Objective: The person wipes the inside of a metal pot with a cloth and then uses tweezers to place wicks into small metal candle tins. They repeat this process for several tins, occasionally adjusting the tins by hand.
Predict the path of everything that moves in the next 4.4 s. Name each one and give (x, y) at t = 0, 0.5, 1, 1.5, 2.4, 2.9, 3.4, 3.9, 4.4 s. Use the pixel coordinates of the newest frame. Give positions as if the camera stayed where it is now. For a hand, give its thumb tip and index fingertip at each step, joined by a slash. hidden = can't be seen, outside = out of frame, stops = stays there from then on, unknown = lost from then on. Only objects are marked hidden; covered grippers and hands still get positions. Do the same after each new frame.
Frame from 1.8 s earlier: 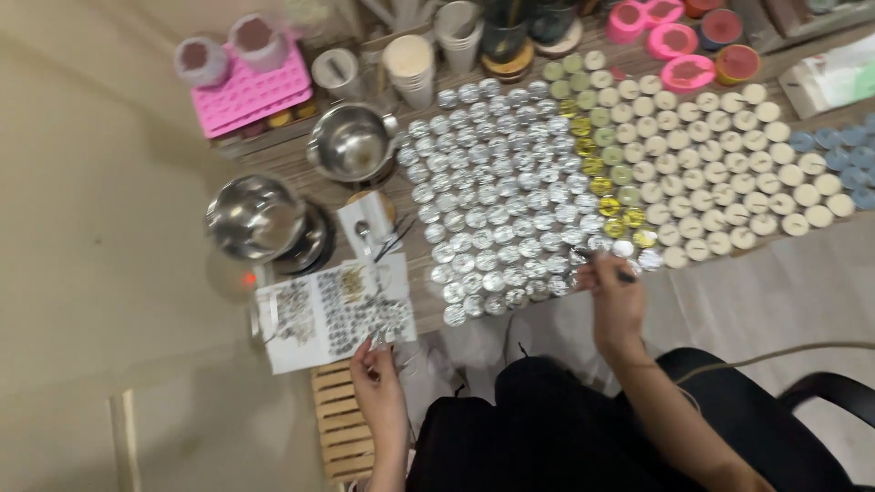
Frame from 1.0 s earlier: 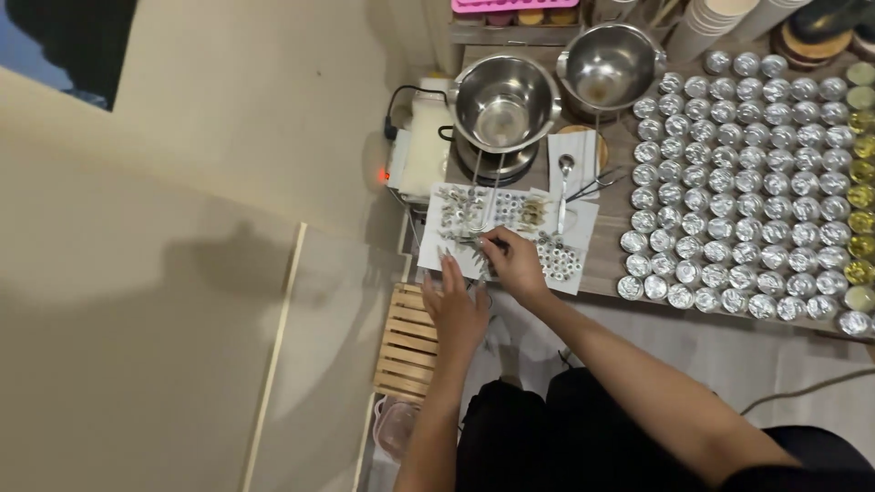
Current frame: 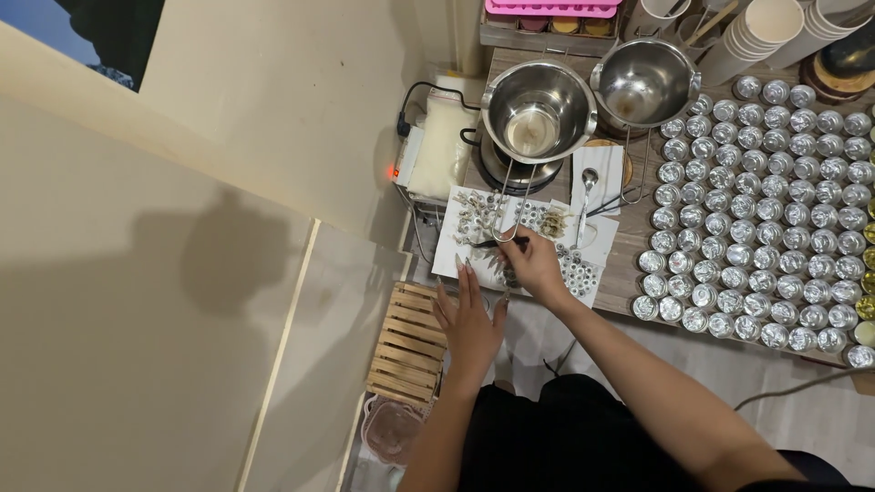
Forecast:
black tweezers: (499, 242) (525, 235) (582, 265) (696, 276) outside outside outside outside (543, 258)
small candle wick with metal tab: (472, 246) (491, 240) (533, 258) (635, 252) outside outside outside hidden hidden
left hand: (503, 303)/(467, 270) (504, 302)/(470, 268) (532, 260)/(543, 263) (620, 252)/(625, 261) (856, 295)/(832, 294) (809, 296)/(776, 287) (814, 297)/(777, 288) (703, 297)/(677, 275) (499, 301)/(471, 276)
right hand: (501, 240)/(500, 245) (524, 227)/(520, 237) (594, 260)/(588, 269) (707, 277)/(694, 280) outside outside outside outside (544, 256)/(538, 258)

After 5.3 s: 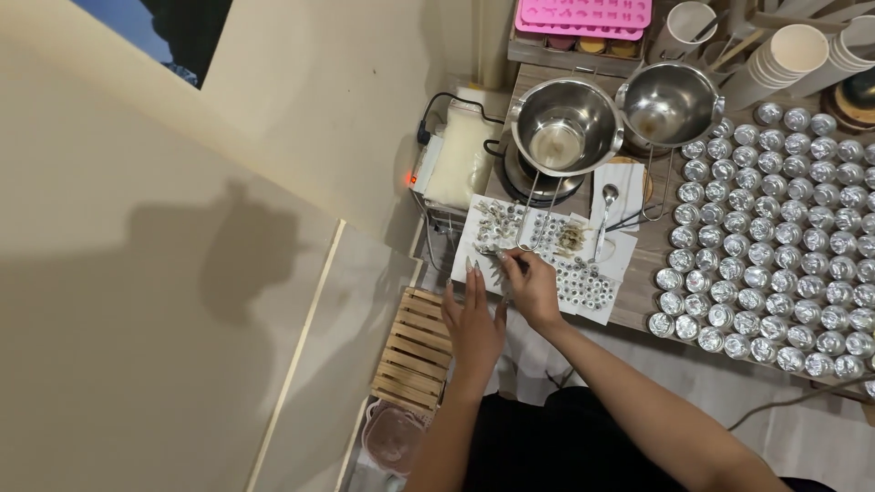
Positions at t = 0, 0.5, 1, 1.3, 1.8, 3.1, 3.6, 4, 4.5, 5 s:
black tweezers: (503, 256) (508, 256) (511, 261) (535, 289) (624, 317) outside outside outside outside (763, 325)
small candle wick with metal tab: hidden (481, 253) (476, 259) (491, 278) (574, 298) outside outside outside outside hidden
left hand: (503, 304)/(476, 273) (502, 304)/(477, 273) (499, 303)/(476, 274) (483, 295)/(482, 275) (577, 297)/(578, 287) outside (862, 343)/(822, 320) (816, 334)/(781, 317) (812, 343)/(772, 319) (598, 337)/(567, 312)
right hand: (504, 258)/(504, 257) (512, 249)/(507, 258) (518, 255)/(514, 263) (551, 282)/(543, 291) (636, 314)/(624, 320) outside outside outside outside (773, 323)/(756, 323)

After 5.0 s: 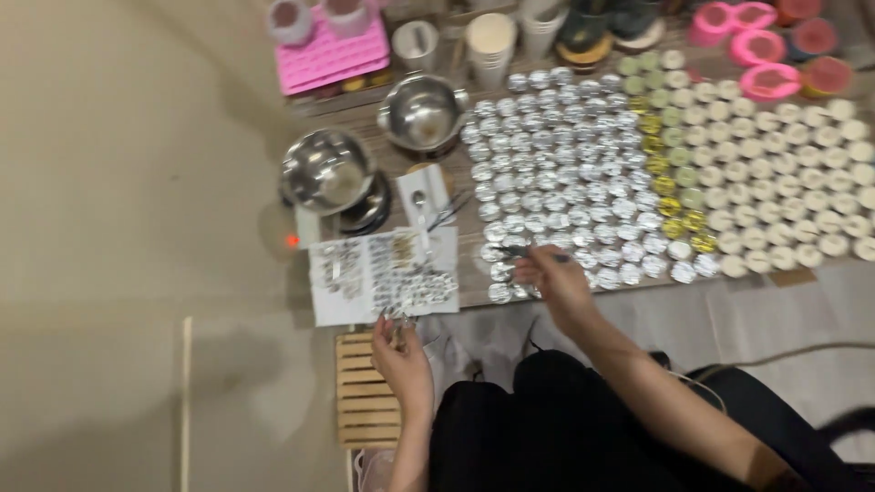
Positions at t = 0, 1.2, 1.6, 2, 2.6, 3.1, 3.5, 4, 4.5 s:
black tweezers: (533, 254) (369, 266) (386, 262) (395, 257) (426, 286) (429, 292) (431, 282) (420, 284) (366, 179)
small candle wick with metal tab: hidden (346, 269) (357, 266) (365, 261) (379, 285) (387, 294) (380, 285) (379, 286) (339, 193)
left hand: (410, 327)/(385, 316) (379, 332)/(347, 313) (377, 333)/(347, 314) (378, 333)/(348, 312) (370, 315)/(352, 292) (368, 303)/(368, 289) (365, 302)/(370, 285) (357, 299)/(361, 279) (330, 313)/(338, 294)
right hand: (537, 250)/(530, 254) (367, 263)/(373, 272) (385, 254)/(387, 262) (397, 247)/(399, 254) (443, 282)/(440, 285) (445, 285)/(440, 290) (444, 276)/(441, 284) (437, 275)/(437, 282) (363, 171)/(371, 176)

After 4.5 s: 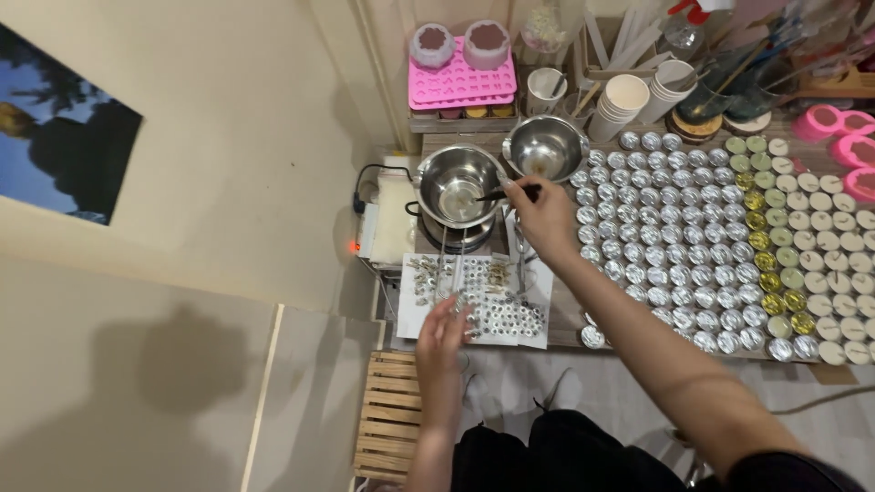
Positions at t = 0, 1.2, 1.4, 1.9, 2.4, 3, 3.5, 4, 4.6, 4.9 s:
black tweezers: (506, 193) (460, 185) (462, 185) (460, 186) (461, 187) (475, 170) (810, 261) (874, 357) (844, 347) (843, 346)
small candle wick with metal tab: (474, 201) (447, 194) (449, 195) (449, 195) (451, 196) (456, 183) (760, 241) (845, 333) (838, 337) (839, 335)
left hand: (459, 313)/(458, 297) (449, 326)/(448, 316) (448, 327)/(446, 315) (446, 327)/(447, 313) (447, 325)/(448, 314) (450, 329)/(449, 319) (511, 321)/(509, 305) (677, 327)/(668, 312) (686, 324)/(673, 312) (686, 327)/(675, 314)
right hand: (508, 185)/(509, 192) (457, 187)/(458, 181) (457, 186)/(460, 181) (456, 188)/(462, 183) (456, 188)/(461, 184) (472, 163)/(478, 167) (821, 255)/(813, 258) outside/(872, 357) (834, 337)/(835, 338) (835, 338)/(836, 341)

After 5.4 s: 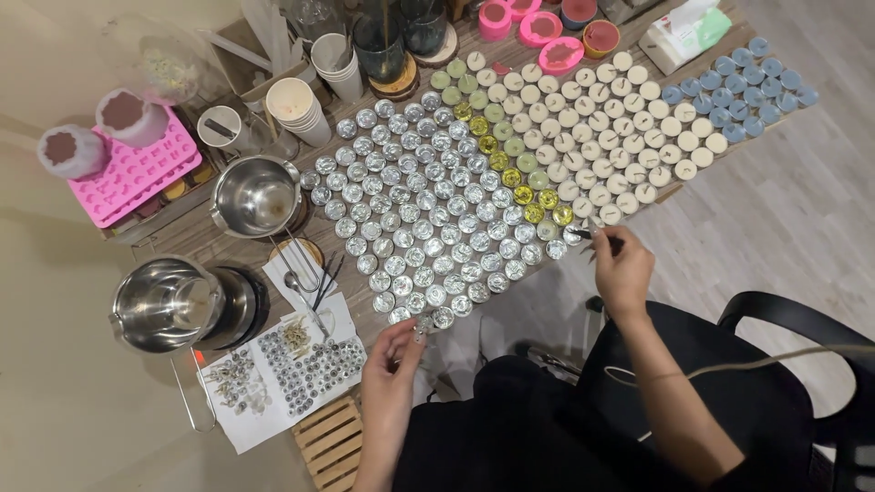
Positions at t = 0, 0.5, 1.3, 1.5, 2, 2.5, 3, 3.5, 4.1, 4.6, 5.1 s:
black tweezers: (596, 236) (488, 237) (354, 274) (345, 280) (323, 315) (284, 400) (359, 355) (470, 298) (521, 251) (396, 273) (373, 318)
steel melting pot with wire handle: (167, 303) (167, 303) (164, 315) (137, 324) (84, 368) (16, 422) (99, 306) (254, 210) (260, 203) (261, 187) (261, 187)
steel melting pot with brown stain: (257, 195) (257, 195) (257, 195) (256, 205) (223, 239) (176, 319) (173, 305) (171, 292) stops
left hand: (422, 339)/(416, 323) (290, 447)/(262, 446) (191, 396)/(195, 412) (165, 425)/(162, 445) (126, 462)/(122, 487) outside (158, 418)/(168, 432) (293, 247)/(307, 255) (310, 244)/(285, 262) (245, 381)/(162, 415) (187, 419)/(141, 410)
right hand: (598, 231)/(601, 233) (493, 235)/(488, 239) (324, 260)/(334, 262) (309, 266)/(311, 275) (277, 303)/(280, 329) (243, 392)/(250, 413) (319, 340)/(326, 350) (439, 283)/(437, 289) (507, 215)/(494, 228) (392, 248)/(374, 256) (376, 336)/(372, 329)

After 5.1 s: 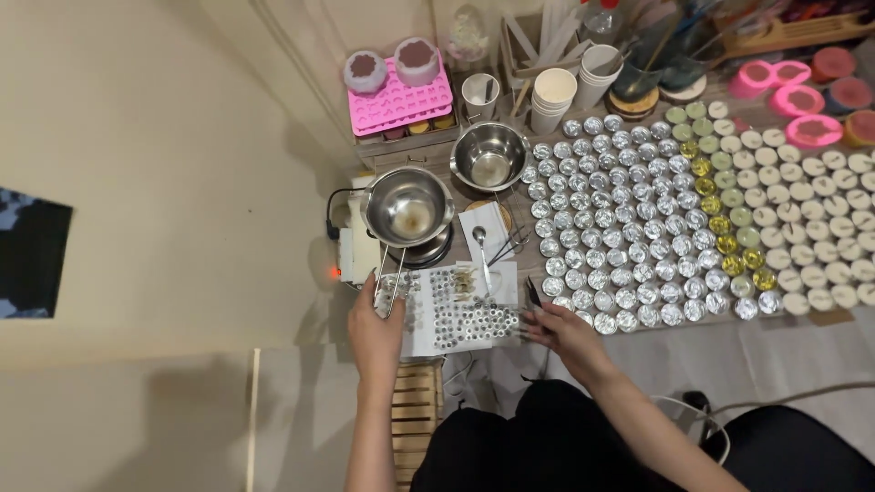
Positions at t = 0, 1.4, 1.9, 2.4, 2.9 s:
black tweezers: (536, 298) hidden hidden (715, 236) (715, 236)
left hand: (399, 299)/(370, 276) (555, 340)/(533, 266) (694, 225)/(642, 184) (828, 185)/(795, 141) (799, 192)/(771, 168)
right hand: (543, 312)/(535, 306) (542, 301)/(529, 255) outside outside outside

